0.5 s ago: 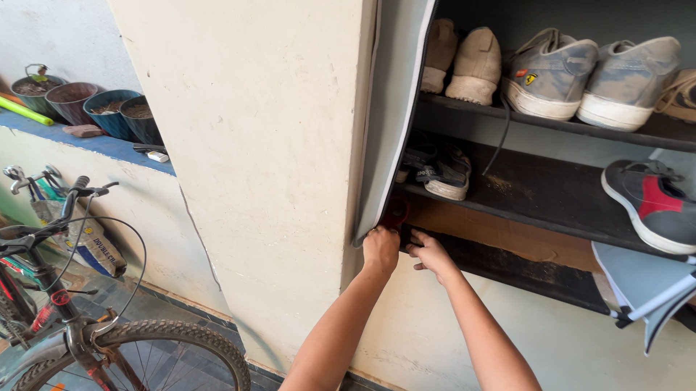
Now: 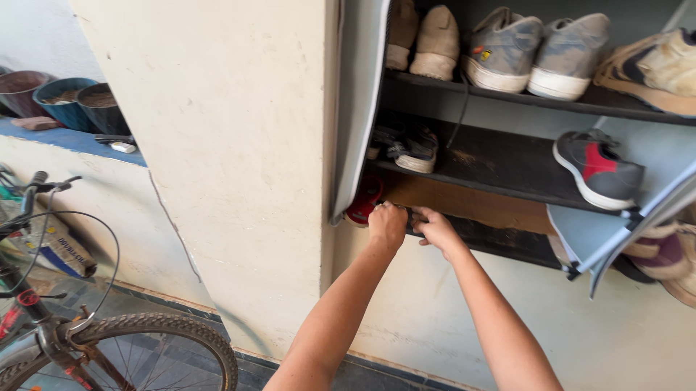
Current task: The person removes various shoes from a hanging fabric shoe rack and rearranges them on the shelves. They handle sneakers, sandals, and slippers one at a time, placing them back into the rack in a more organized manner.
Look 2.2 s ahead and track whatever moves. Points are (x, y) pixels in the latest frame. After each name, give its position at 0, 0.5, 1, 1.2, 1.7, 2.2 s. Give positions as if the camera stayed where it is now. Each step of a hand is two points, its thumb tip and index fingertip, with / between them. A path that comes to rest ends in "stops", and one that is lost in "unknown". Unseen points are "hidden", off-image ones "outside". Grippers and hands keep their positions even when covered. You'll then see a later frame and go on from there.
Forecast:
left hand: (393, 222)/(394, 216) (457, 233)/(458, 226) (560, 271)/(560, 261) (609, 287)/(608, 282) outside outside
right hand: (414, 224)/(414, 208) (476, 237)/(472, 223) (589, 280)/(577, 276) (635, 294)/(622, 291) outside outside

